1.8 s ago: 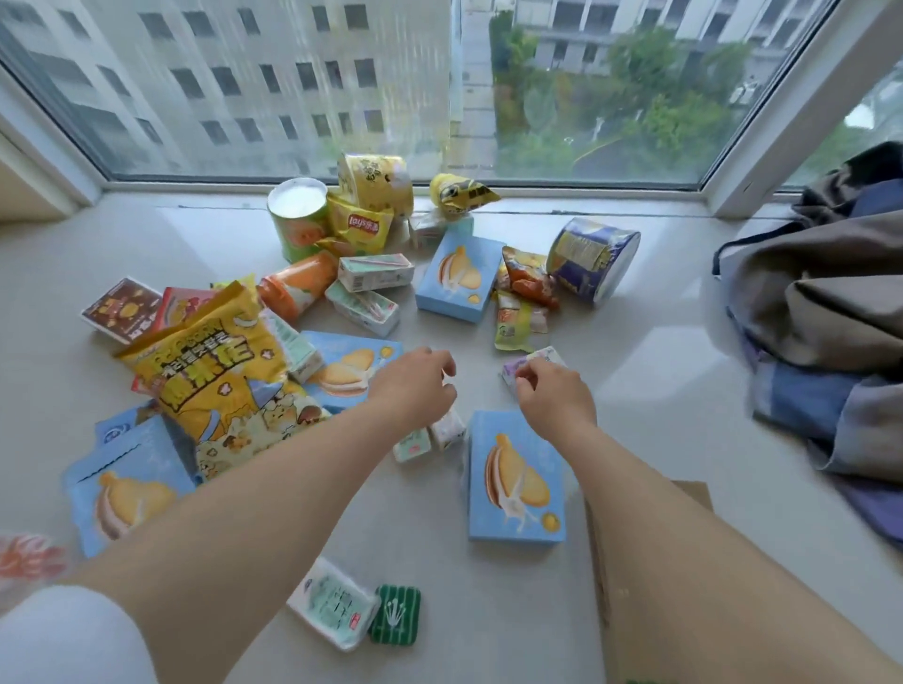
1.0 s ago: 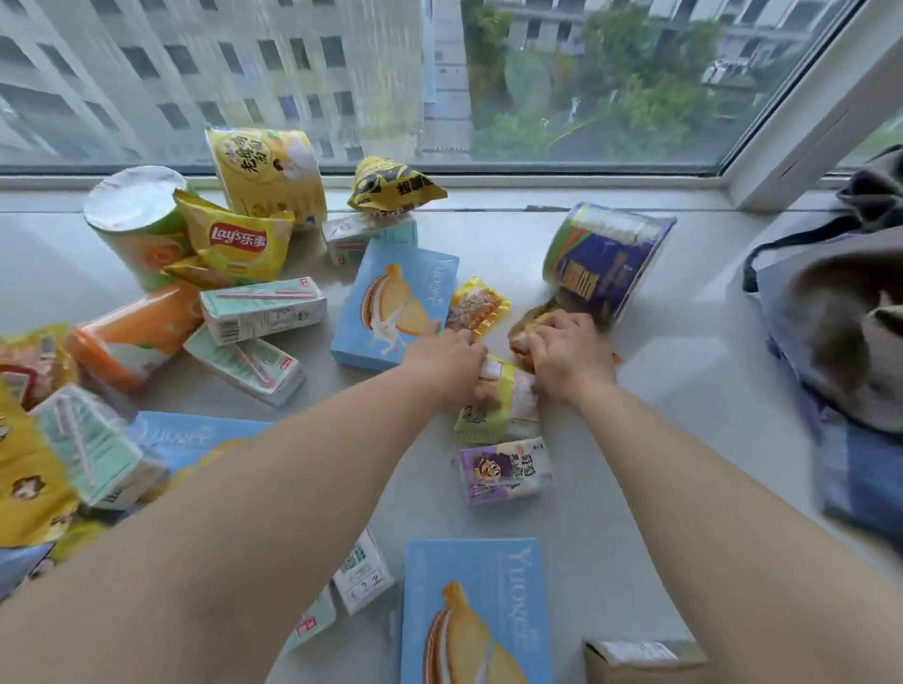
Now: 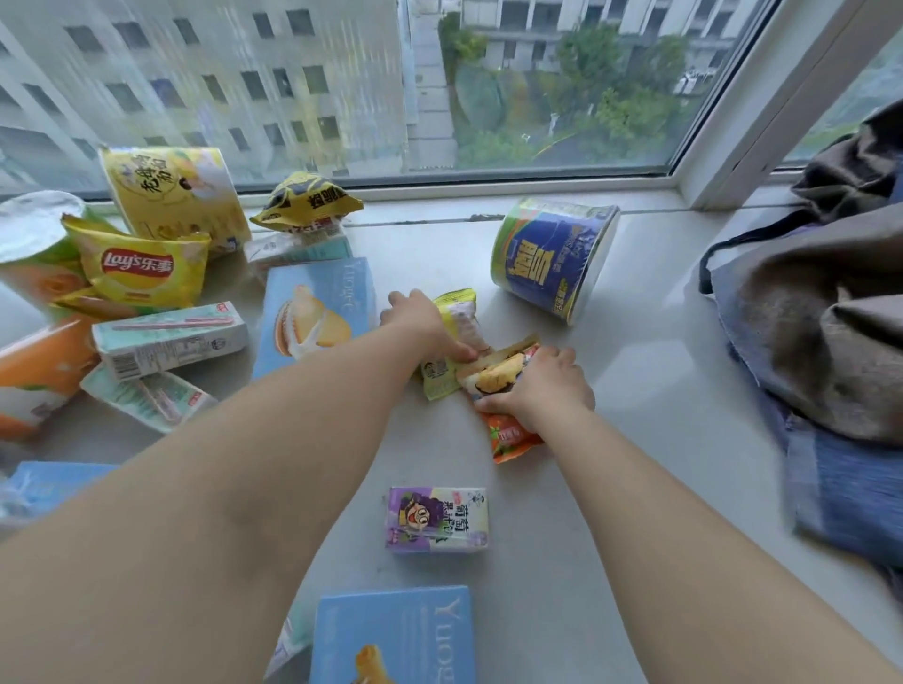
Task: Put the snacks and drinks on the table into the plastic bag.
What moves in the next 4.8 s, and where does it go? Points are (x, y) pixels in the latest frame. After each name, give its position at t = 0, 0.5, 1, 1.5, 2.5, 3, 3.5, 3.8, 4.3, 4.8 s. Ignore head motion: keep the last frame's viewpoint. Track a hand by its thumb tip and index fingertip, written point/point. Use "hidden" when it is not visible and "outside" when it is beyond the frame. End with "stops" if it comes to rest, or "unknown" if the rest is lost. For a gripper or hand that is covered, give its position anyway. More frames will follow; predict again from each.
yellow-green snack packets: (450, 343) (420, 406) (9, 414) outside outside outside outside outside hidden hidden
orange and brown snack packets: (505, 398) (470, 455) (191, 441) (47, 379) (63, 331) (98, 374) outside outside hidden hidden
small yellow Lay's chip bag: (137, 267) (137, 267) (137, 267) (137, 267) (112, 247) (179, 297) (63, 435) outside hidden hidden
left hand: (478, 352)/(415, 304) (413, 438)/(384, 392) outside outside outside outside outside unknown
right hand: (474, 398)/(542, 354) (459, 461)/(493, 419) (178, 438)/(209, 391) (20, 374)/(45, 322) (19, 332)/(71, 265) (63, 369)/(109, 326) outside outside unknown

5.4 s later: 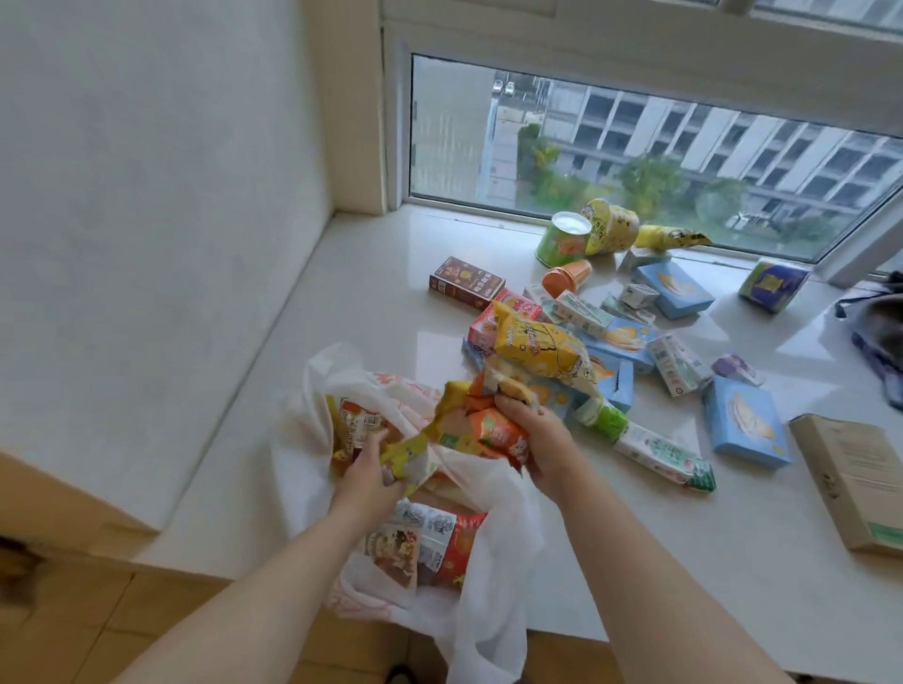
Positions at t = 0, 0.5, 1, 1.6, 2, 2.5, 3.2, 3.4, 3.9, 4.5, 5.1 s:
yellow-green snack packets: (404, 460) (380, 452) (391, 455) stops
orange and brown snack packets: (498, 420) (468, 451) (421, 421) (327, 401) (281, 470) hidden hidden hidden hidden hidden hidden
small yellow Lay's chip bag: (457, 419) (437, 472) (408, 450) (339, 458) hidden hidden hidden hidden hidden hidden hidden
large yellow popcorn bag: (545, 348) (545, 348) (545, 348) (545, 348) (545, 348) (545, 348) (545, 348) (550, 346) (564, 306) (641, 271) (597, 292)
white plastic bag with red print: (409, 508) (409, 508) (406, 512) (403, 501) (409, 487) (404, 507) (341, 505) stops
left hand: (411, 476)/(385, 428) (387, 462)/(365, 422) (350, 461)/(343, 447) (268, 481)/(233, 437) (258, 489)/(248, 438) (361, 464)/(360, 427) (527, 371)/(530, 337) (549, 361)/(569, 329) (563, 280)/(564, 276) (631, 251)/(630, 251) (619, 286)/(589, 265)
right hand: (487, 401)/(490, 393) (455, 447)/(485, 439) (430, 428)/(439, 419) (343, 403)/(363, 396) (307, 471)/(344, 454) (489, 412)/(489, 418) (588, 370)/(576, 367) (626, 370)/(613, 370) (653, 337)/(640, 337) (688, 263)/(681, 265) (659, 244)/(677, 231)

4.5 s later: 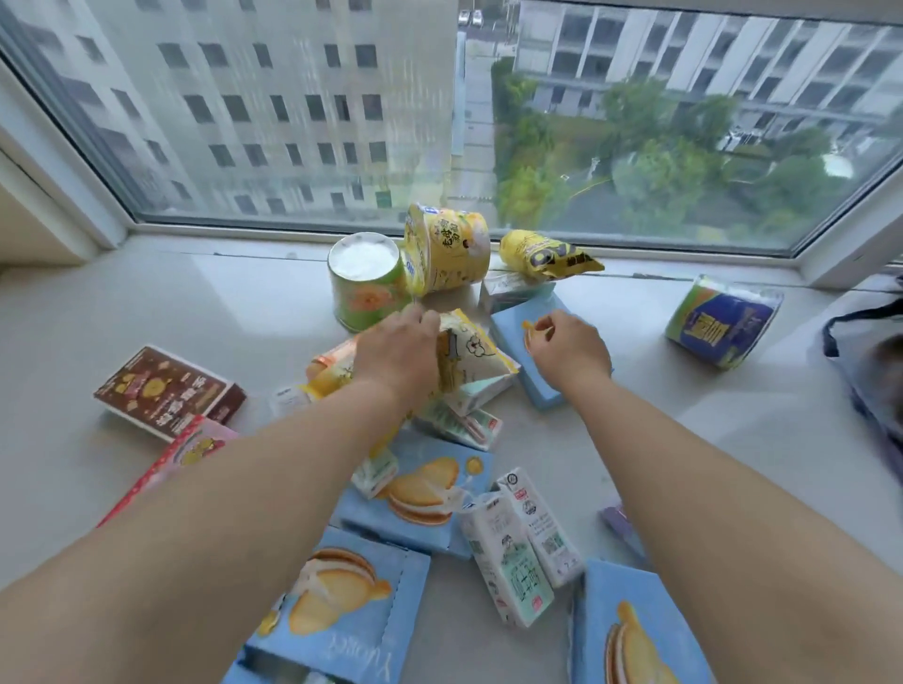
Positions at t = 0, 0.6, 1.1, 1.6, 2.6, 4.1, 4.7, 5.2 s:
large yellow popcorn bag: (444, 367) (409, 381) (399, 380) (286, 453) outside outside stops
yellow yam chip bag: (547, 257) (534, 263) (522, 282) (437, 433) outside outside stops
left hand: (416, 334)/(423, 326) (444, 366)/(399, 328) (402, 370)/(362, 343) (281, 448)/(205, 414) outside outside outside outside/(156, 627)
right hand: (542, 332)/(538, 328) (523, 272)/(556, 242) (505, 321)/(539, 311) (386, 520)/(405, 487) outside outside outside outside/(327, 652)

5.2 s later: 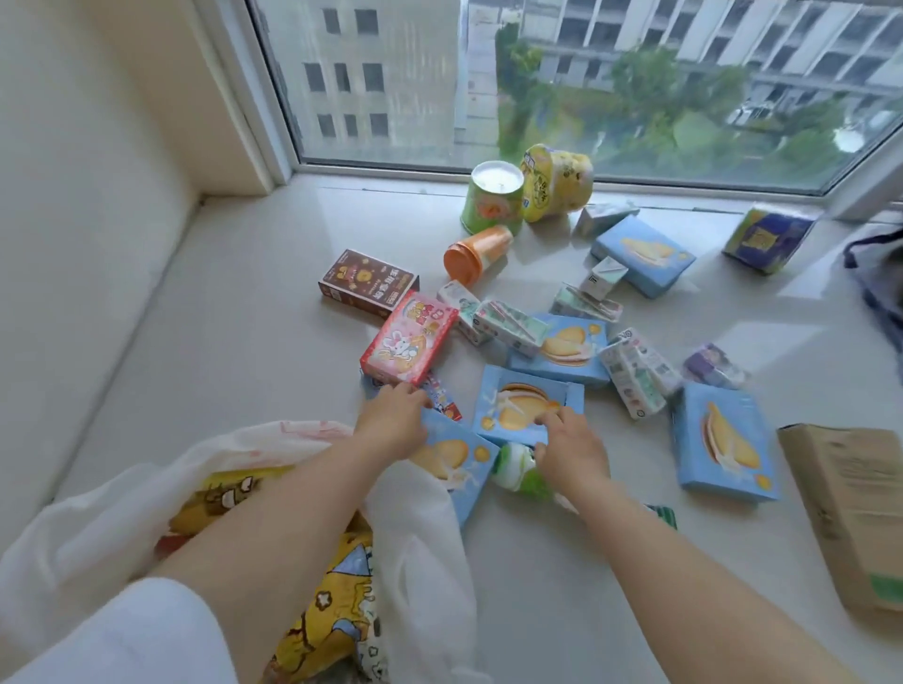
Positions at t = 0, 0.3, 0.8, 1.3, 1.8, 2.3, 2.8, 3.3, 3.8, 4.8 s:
light blue cookie box: (450, 464) (450, 464) (453, 471) (450, 452) (361, 403) (229, 613) (240, 521) (241, 541) (239, 540) (193, 547)
light blue cookie box: (528, 408) (522, 409) (530, 440) (520, 462) (487, 424) (339, 542) (308, 506) (368, 529) (366, 525) (333, 512)
left hand: (423, 421)/(431, 397) (459, 439)/(457, 404) (455, 463)/(439, 431) (444, 447)/(418, 421) (349, 425)/(304, 418) outside/(219, 614) (227, 564)/(244, 513) (215, 596)/(236, 538) (253, 581)/(249, 532) (584, 412)/(573, 380)
right hand: (542, 436)/(537, 412) (545, 417)/(551, 383) (523, 423)/(555, 409) (522, 450)/(531, 449) (501, 401)/(519, 399) (320, 535)/(358, 505) (312, 520)/(333, 497) (353, 521)/(348, 491) (310, 544)/(330, 503) (673, 427)/(664, 415)

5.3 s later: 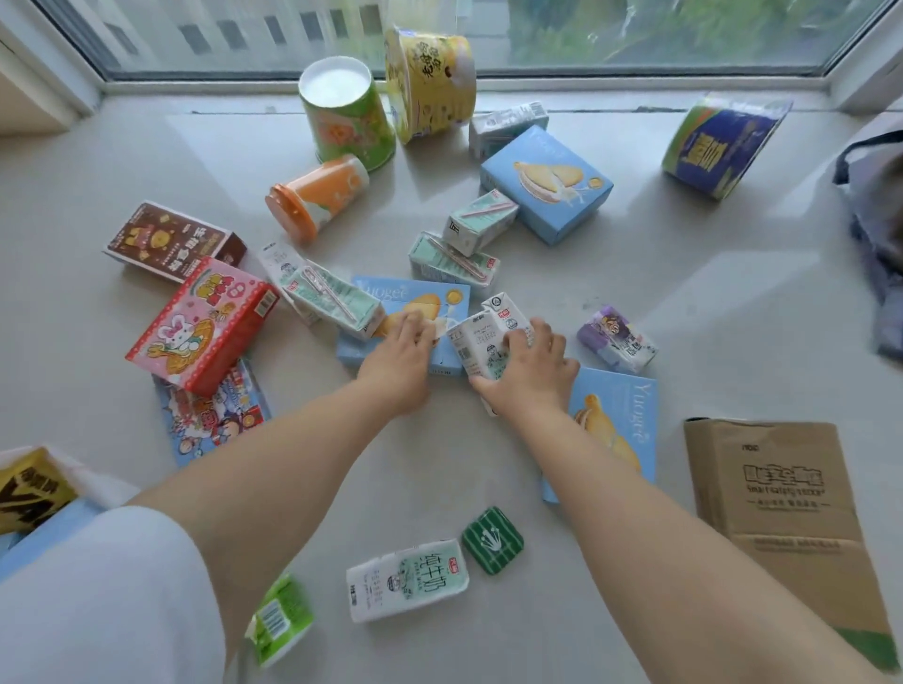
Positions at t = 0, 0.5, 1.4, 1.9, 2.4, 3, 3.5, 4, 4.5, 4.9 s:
light blue cookie box: (409, 324) (416, 319) (400, 372) (346, 460) outside outside hidden hidden hidden outside
pair of white milk cartons: (492, 338) (506, 336) (505, 334) (492, 447) (121, 559) outside outside outside outside outside
white plastic bag with red print: (56, 508) (56, 508) (56, 508) (56, 508) (56, 508) (56, 508) (56, 508) (165, 568) (99, 586) (67, 621)
left hand: (420, 378)/(427, 322) (422, 371)/(440, 277) (411, 423)/(404, 326) (413, 430)/(333, 365) (80, 606)/(173, 503) outside outside outside outside outside
right hand: (473, 371)/(508, 335) (491, 401)/(506, 343) (493, 372)/(512, 354) (458, 460)/(483, 450) (133, 561)/(191, 520) outside outside outside outside outside

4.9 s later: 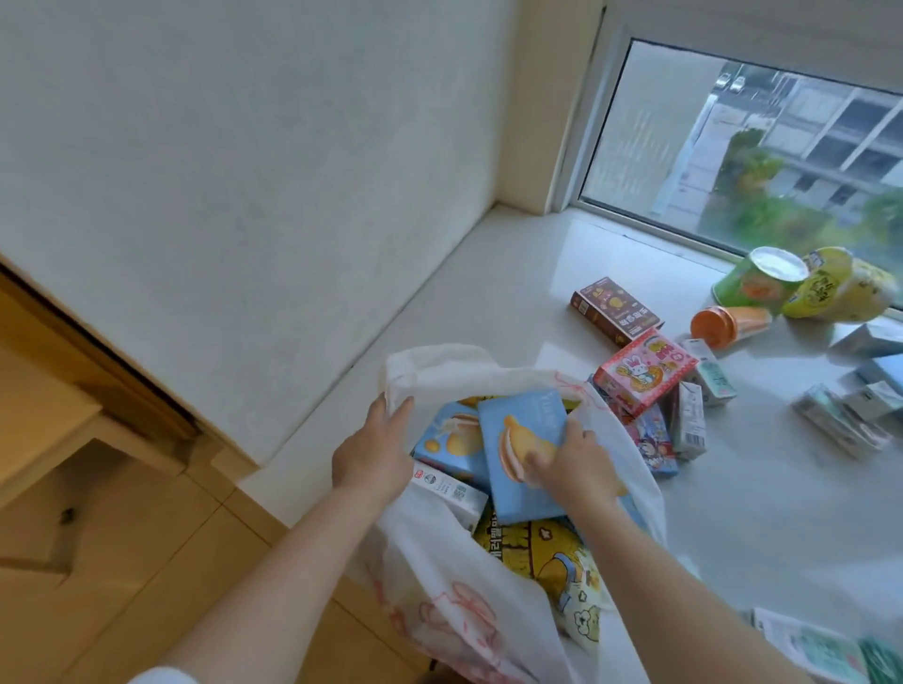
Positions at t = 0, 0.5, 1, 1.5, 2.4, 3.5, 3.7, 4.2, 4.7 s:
light blue cookie box: (572, 474) (592, 473) (603, 476) stops
light blue cookie box: (528, 454) (491, 488) (446, 465) (446, 465) (446, 465) (446, 465) (446, 465) (446, 465) hidden
green and white gum bottle: (689, 601) (689, 601) (689, 601) (705, 604) (725, 604) (523, 461) (534, 438) hidden hidden
white milk carton: (807, 646) (807, 646) (807, 646) (788, 644) (797, 639) (560, 487) (553, 490) (545, 531) (545, 531)
small green striped tin: (882, 660) (882, 660) (882, 660) (882, 660) (869, 643) hidden hidden hidden (573, 527)
left hand: (398, 445)/(404, 391) (470, 443)/(480, 405) (709, 576)/(721, 533) (729, 614)/(712, 584) (764, 628)/(702, 559) (536, 471)/(514, 419) (534, 456)/(534, 405) (568, 452)/(566, 437) (651, 387)/(641, 363)
right hand: (532, 446)/(564, 421) (537, 460)/(541, 443) (749, 646)/(738, 612) outside/(821, 622) (826, 672)/(829, 644) (547, 506)/(579, 490) (548, 516)/(588, 463) (583, 486)/(581, 468) (694, 430)/(693, 421)

